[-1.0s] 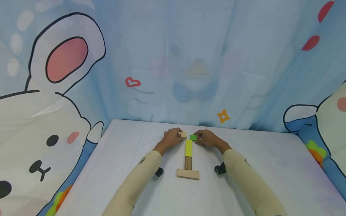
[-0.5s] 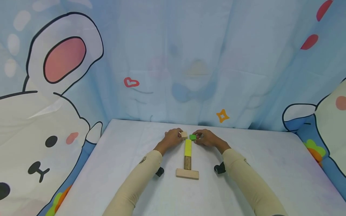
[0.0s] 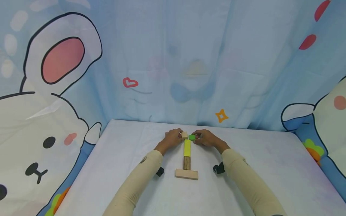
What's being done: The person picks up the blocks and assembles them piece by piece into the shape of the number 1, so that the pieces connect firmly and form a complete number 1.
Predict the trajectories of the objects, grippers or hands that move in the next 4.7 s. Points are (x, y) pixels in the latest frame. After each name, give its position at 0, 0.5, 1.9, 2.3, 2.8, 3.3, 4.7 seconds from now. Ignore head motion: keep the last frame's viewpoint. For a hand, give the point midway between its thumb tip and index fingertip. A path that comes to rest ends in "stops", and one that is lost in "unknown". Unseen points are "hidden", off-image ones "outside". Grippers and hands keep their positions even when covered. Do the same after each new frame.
left hand: (192, 135) (193, 135) (194, 136) (194, 136) (193, 136) (192, 136) (183, 136)

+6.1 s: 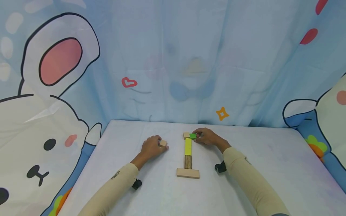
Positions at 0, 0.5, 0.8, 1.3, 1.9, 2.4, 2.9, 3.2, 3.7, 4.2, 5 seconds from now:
small natural wood cube: (163, 143) (163, 143) (163, 143) (163, 143) (165, 141) (168, 140) (172, 138) (174, 138) (175, 137) (176, 137) (178, 136)
left hand: (174, 143) (173, 143) (173, 143) (173, 144) (174, 142) (176, 140) (181, 139) (182, 138) (184, 137) (185, 137) (187, 137)

